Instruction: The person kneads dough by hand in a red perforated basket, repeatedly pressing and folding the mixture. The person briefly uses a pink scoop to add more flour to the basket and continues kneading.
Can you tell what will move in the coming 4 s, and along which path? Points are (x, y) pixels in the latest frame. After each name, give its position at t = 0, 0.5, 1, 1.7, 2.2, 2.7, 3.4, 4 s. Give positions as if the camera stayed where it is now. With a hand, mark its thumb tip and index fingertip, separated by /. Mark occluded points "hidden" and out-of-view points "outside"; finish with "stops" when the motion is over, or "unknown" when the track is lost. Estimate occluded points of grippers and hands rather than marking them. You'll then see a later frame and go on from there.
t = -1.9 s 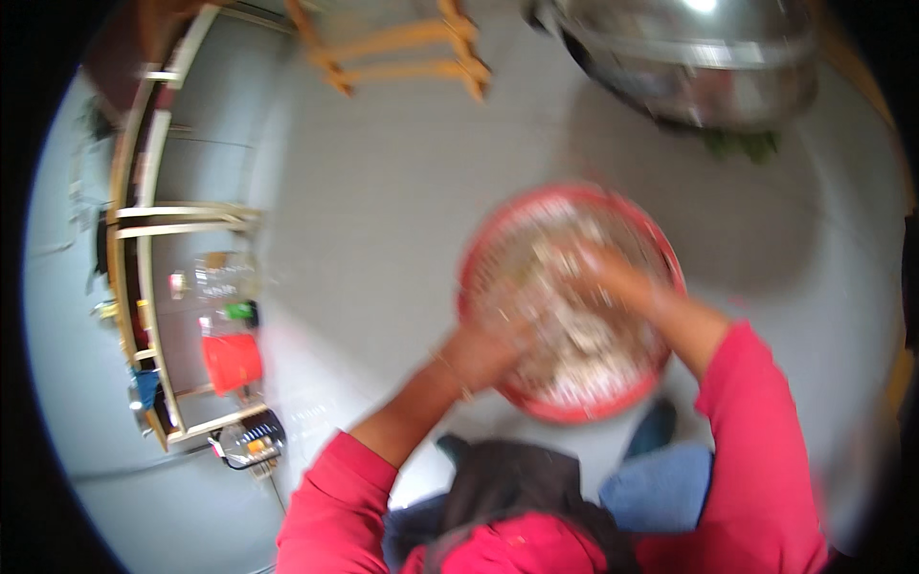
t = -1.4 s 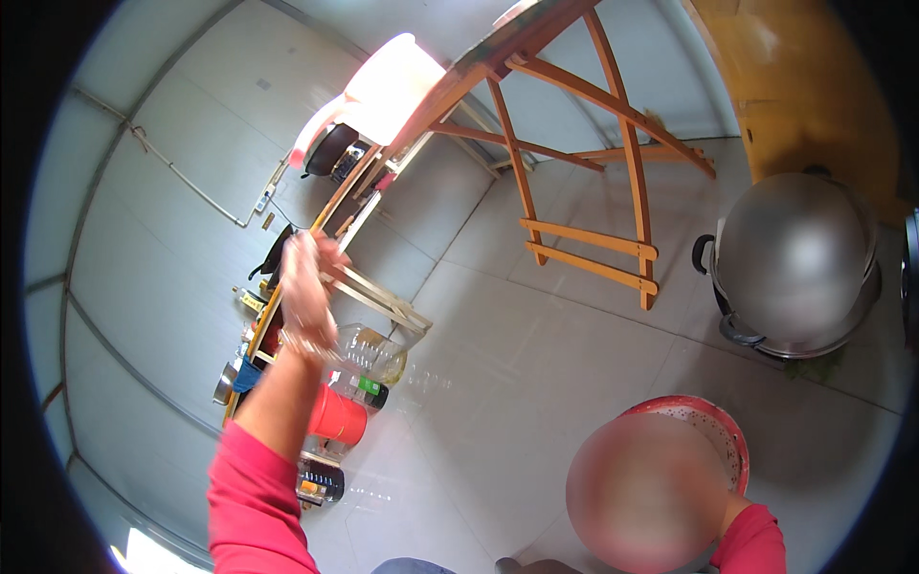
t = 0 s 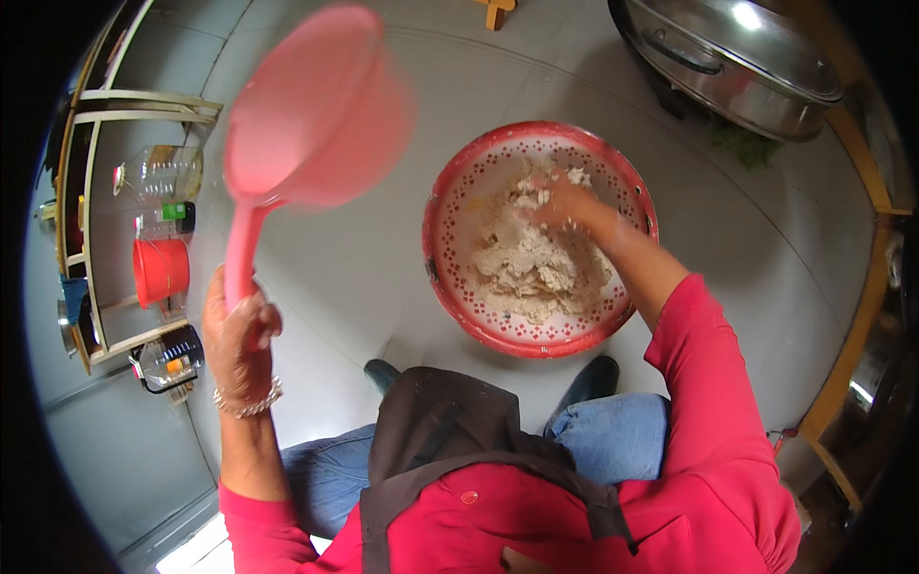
pink plastic scoop: (313, 118) (432, 125) (467, 128) (446, 144) (420, 163) (427, 186) (420, 198) (400, 190)
left hand: (246, 294)/(248, 266) (361, 261)/(359, 234) (386, 254)/(387, 227) (375, 278)/(371, 247) (353, 296)/(345, 266) (355, 320)/(343, 286) (343, 327)/(338, 296) (334, 327)/(321, 295)
right hand: (517, 221)/(535, 182) (540, 274)/(522, 249) (512, 321)/(489, 305) (493, 231)/(490, 219) (489, 255)/(487, 237) (506, 189)/(493, 198) (498, 189)/(486, 192) (502, 189)/(504, 174)

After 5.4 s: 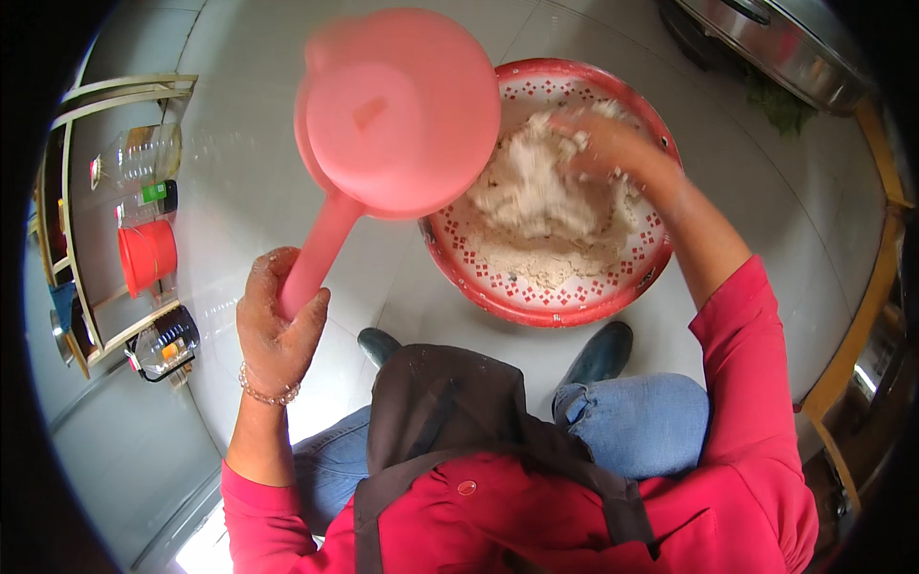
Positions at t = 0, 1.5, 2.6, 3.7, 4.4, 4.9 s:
pink plastic scoop: (395, 122) (391, 206) (411, 220) hidden hidden hidden
lump of dough: (546, 194) (558, 179) (567, 177) (567, 176) (561, 180) (559, 186)
left hand: (318, 296)/(298, 255) (307, 356)/(292, 323) (316, 371)/(308, 346) unknown
right hand: (565, 174)/(541, 125) (527, 259)/(509, 229) (479, 235)/(472, 236) (549, 263)/(536, 251) (544, 262)/(526, 247) (588, 294)/(561, 260)

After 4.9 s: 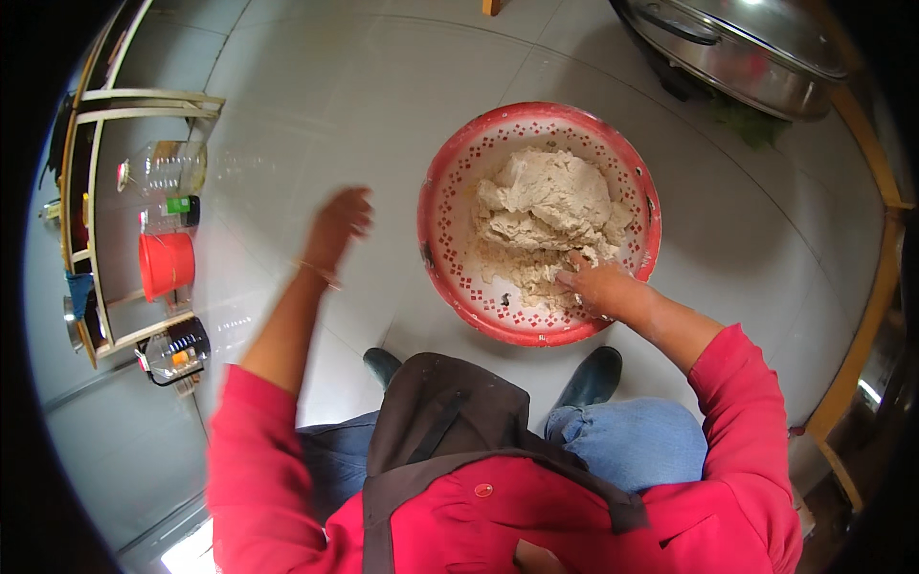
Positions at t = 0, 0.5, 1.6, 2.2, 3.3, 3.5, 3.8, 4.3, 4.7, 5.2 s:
red-rimmed patterned basin: (540, 224) (528, 218) (523, 206) (522, 206) (530, 207) (535, 215) stops
lump of dough: (549, 212) (544, 199) (536, 192) (532, 202) (545, 213) (550, 225) (530, 209) (553, 219) (514, 226) (526, 221)
left hand: (354, 198)/(365, 187) (419, 217)/(421, 209) (428, 156)/(434, 142) (425, 155)/(433, 146) (432, 148)/(436, 138) (438, 149)/(445, 138) stops
right hand: (578, 313)/(552, 281) (497, 273)/(468, 251) (458, 228)/(468, 200) (514, 156)/(549, 140) (571, 170)/(594, 142) (605, 218)/(608, 229) (562, 248)/(541, 238) (623, 203)/(627, 207) (479, 168)/(489, 150) (495, 280)/(480, 249)

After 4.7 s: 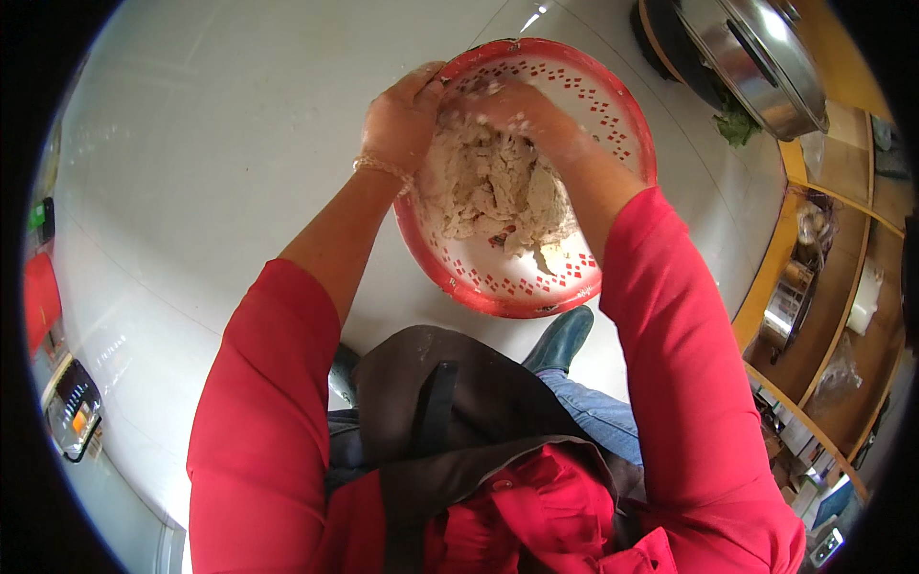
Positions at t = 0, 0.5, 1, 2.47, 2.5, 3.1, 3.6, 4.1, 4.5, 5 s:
red-rimmed patterned basin: (524, 178) (526, 182) (525, 182) (521, 156) (522, 157) (567, 200) (572, 205) (586, 194) (567, 209) (566, 211)
lump of dough: (497, 187) (518, 183) (514, 185) (523, 179) (522, 180) (546, 194) (558, 204) (552, 205) (554, 199) (555, 210)
left hand: (437, 85)/(439, 70) (438, 87)/(441, 72) (440, 78)/(444, 65) (442, 91)/(447, 76) (447, 88)/(451, 74) (551, 80)/(548, 67) (543, 93)/(545, 79) (547, 94)/(550, 84) (549, 89)/(547, 75) (541, 93)/(539, 79)
right hand: (466, 116)/(464, 95) (478, 249)/(457, 213) (476, 182)/(439, 142) (474, 174)/(460, 130) (474, 170)/(462, 126) (537, 172)/(544, 149) (530, 232)/(544, 202) (497, 187)/(503, 140) (526, 183)/(523, 150) (551, 255)/(551, 241)

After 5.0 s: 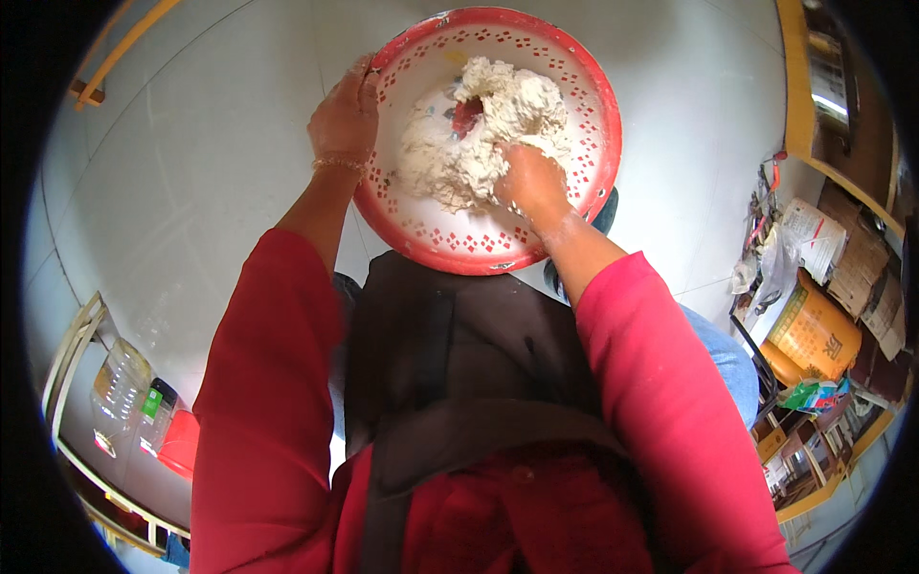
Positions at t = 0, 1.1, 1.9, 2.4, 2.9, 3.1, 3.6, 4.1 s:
lump of dough: (485, 138) (478, 131) (476, 169) (489, 153) (469, 136) (474, 146) stops
left hand: (372, 76)/(366, 59) (371, 76)/(365, 59) (406, 72)/(397, 60) (400, 80)/(394, 69) (383, 68)/(371, 56) (377, 67)/(367, 58) (378, 69)/(370, 61) (372, 73)/(365, 68)
right hand: (506, 181)/(502, 165) (508, 146)/(497, 105) (463, 193)/(468, 153) (446, 142)/(453, 113) (413, 98)/(429, 67) (450, 141)/(446, 92) (495, 196)/(490, 185) (472, 187)/(453, 155)

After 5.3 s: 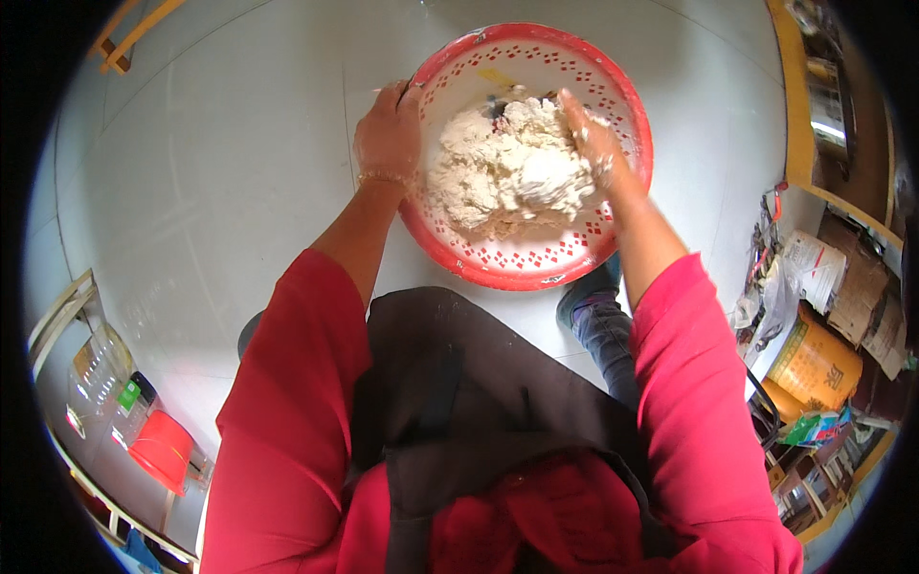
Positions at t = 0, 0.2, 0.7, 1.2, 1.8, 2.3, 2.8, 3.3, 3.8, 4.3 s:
red-rimmed patterned basin: (523, 156) (527, 157) (528, 148) (525, 145) (538, 155) (538, 149) (532, 147) (540, 155) (539, 152) (538, 133)
lump of dough: (514, 165) (497, 169) (503, 167) (500, 156) (508, 166) (518, 162) (509, 153) (486, 161) (518, 176) (509, 135)
left hand: (414, 89)/(406, 83) (417, 92)/(406, 87) (415, 104)/(405, 98) (417, 84)/(408, 78) (440, 78)/(427, 76) (429, 94)/(420, 90) (410, 143)/(404, 135) (431, 89)/(425, 79) (422, 110)/(416, 103) (426, 81)/(418, 73)
right hand: (558, 96)/(557, 110) (490, 185)/(512, 157) (450, 164)/(463, 135) (460, 90)/(472, 79) (470, 174)/(477, 137) (465, 143)/(471, 125) (473, 87)/(486, 76) (457, 117)/(470, 113) (458, 183)/(464, 162) (450, 93)/(461, 90)

